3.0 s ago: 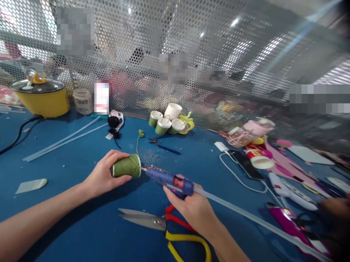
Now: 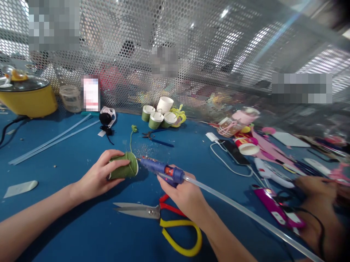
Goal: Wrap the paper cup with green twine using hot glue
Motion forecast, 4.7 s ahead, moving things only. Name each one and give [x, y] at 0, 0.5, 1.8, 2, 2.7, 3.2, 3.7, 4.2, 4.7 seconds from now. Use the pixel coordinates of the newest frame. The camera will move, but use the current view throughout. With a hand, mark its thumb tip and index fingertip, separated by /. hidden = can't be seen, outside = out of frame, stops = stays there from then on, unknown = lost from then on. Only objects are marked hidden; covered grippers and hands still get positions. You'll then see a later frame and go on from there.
paper cup wrapped in green twine: [124, 167] [122, 164] [120, 161] [121, 161] [127, 173] [128, 172] [130, 181] [131, 185] [133, 186]
blue hot glue gun: [164, 171] [164, 173] [171, 158] [172, 151] [173, 169] stops
left hand: [122, 174]/[130, 162] [123, 173]/[126, 157] [122, 167]/[123, 152] [123, 167]/[124, 152] [129, 181]/[134, 165] [128, 180]/[133, 161] [131, 190]/[133, 167] [132, 194]/[136, 174] [130, 194]/[136, 177]
right hand: [163, 174]/[159, 178] [162, 176]/[158, 178] [165, 165]/[166, 167] [171, 153]/[170, 163] [135, 175]/[139, 172] [143, 168]/[144, 172] [143, 165]/[144, 161] stops

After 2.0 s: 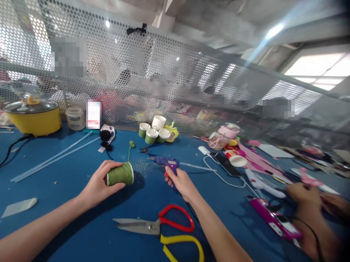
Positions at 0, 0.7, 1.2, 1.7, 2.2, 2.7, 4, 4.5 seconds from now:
paper cup wrapped in green twine: [120, 175] [126, 186] [127, 184] [129, 193] [131, 197] [132, 197] [132, 198] [129, 184]
blue hot glue gun: [167, 164] [168, 177] stops
left hand: [122, 180]/[123, 165] [128, 194]/[133, 177] [127, 193]/[132, 174] [130, 203]/[132, 180] [131, 207]/[135, 185] [130, 207]/[135, 188] [129, 206]/[137, 191] [127, 194]/[132, 178]
right hand: [166, 166]/[166, 176] [134, 187]/[137, 184] [141, 179]/[143, 183] [141, 176]/[142, 172] [142, 175]/[143, 172] [141, 176]/[142, 173] [141, 175]/[142, 171] [134, 191]/[134, 185]

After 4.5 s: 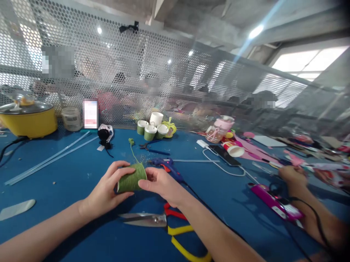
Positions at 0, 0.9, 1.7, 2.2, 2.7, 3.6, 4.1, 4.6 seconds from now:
paper cup wrapped in green twine: [132, 178] [131, 179] [134, 190] [128, 178] [127, 176] [123, 173] stops
blue hot glue gun: [168, 167] [168, 167] [166, 165] [166, 165] [169, 160] [165, 180] [165, 181] [166, 178]
small bundle of green twine: [131, 142] [130, 143] [131, 150] stops
left hand: [130, 189]/[134, 172] [131, 188]/[132, 168] [134, 200]/[139, 175] [130, 188]/[131, 167] [129, 185]/[130, 165] [127, 175]/[125, 162] [127, 175]/[124, 162] [128, 181]/[128, 165]
right hand: [138, 183]/[137, 179] [146, 163]/[146, 166] [127, 146]/[129, 161] [170, 175]/[174, 173] [168, 164]/[170, 169] [160, 185]/[159, 186] [161, 187]/[162, 191] [165, 181]/[162, 184]

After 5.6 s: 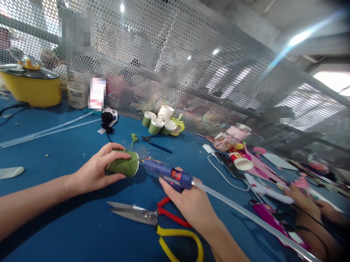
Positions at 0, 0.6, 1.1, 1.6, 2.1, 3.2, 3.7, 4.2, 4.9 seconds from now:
paper cup wrapped in green twine: [124, 164] [122, 161] [121, 161] [122, 162] [124, 165] [121, 161] [122, 161] [127, 169] [126, 171]
blue hot glue gun: [168, 174] [167, 175] [167, 178] [168, 176] [169, 172] [167, 178] [177, 153] [164, 160] hidden
left hand: [123, 171]/[130, 157] [125, 169]/[127, 153] [125, 166]/[125, 151] [125, 168]/[127, 152] [124, 174]/[131, 158] [126, 163]/[124, 151] [125, 169]/[128, 151] [127, 178]/[132, 154] [128, 180]/[129, 152]
right hand: [166, 176]/[162, 179] [165, 179]/[160, 181] [165, 181]/[159, 185] [168, 177]/[161, 182] [169, 175]/[162, 178] [164, 180]/[160, 185] [173, 158]/[174, 164] [168, 158]/[172, 162] [143, 157]/[147, 158]

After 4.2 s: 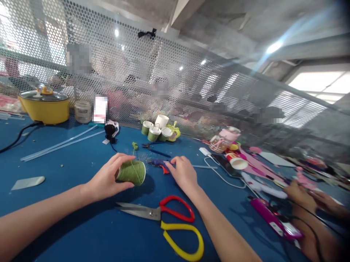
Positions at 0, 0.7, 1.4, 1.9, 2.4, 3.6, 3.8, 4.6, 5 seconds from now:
paper cup wrapped in green twine: [131, 172] [131, 175] [133, 182] [133, 183] [133, 183] [131, 174] [131, 178] [134, 184] [130, 177]
small bundle of green twine: [135, 146] [136, 146] [136, 147] [136, 146] [137, 147] [133, 149] [133, 149] [130, 152] [132, 153]
left hand: [132, 181]/[135, 159] [133, 182]/[132, 158] [135, 190]/[136, 170] [134, 193]/[137, 171] [134, 193]/[138, 171] [136, 181]/[134, 164] [135, 185]/[135, 167] [136, 192]/[140, 171] [134, 184]/[135, 166]
right hand: [167, 162]/[171, 166] [144, 161]/[147, 161] [146, 162]/[146, 159] [146, 164]/[145, 162] [145, 166]/[144, 165] [154, 154]/[146, 159] [152, 155]/[142, 165] [140, 141]/[134, 155] [169, 173]/[175, 175]

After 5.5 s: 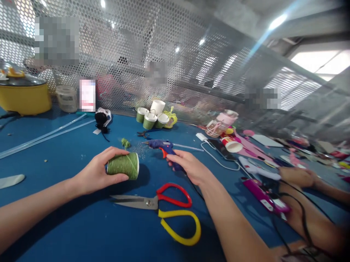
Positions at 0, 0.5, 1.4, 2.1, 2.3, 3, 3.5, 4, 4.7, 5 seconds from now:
blue hot glue gun: [164, 148] [169, 156] [167, 166] [167, 167] [168, 166] [168, 166] [168, 164] [167, 162] [168, 164] [167, 166]
left hand: [128, 173]/[129, 155] [125, 166]/[124, 153] [125, 165]/[123, 151] [125, 169]/[125, 152] [125, 171]/[126, 153] [123, 172]/[127, 153] [123, 174]/[129, 156] [122, 175]/[131, 160] [124, 171]/[126, 153] [125, 168]/[124, 151]
right hand: [166, 156]/[165, 158] [162, 168]/[169, 178] [165, 173]/[159, 173] [168, 173]/[157, 174] [168, 173]/[159, 172] [168, 174]/[160, 173] [167, 170]/[161, 171] [164, 167]/[161, 171] [167, 173]/[159, 172] [165, 172]/[160, 175]

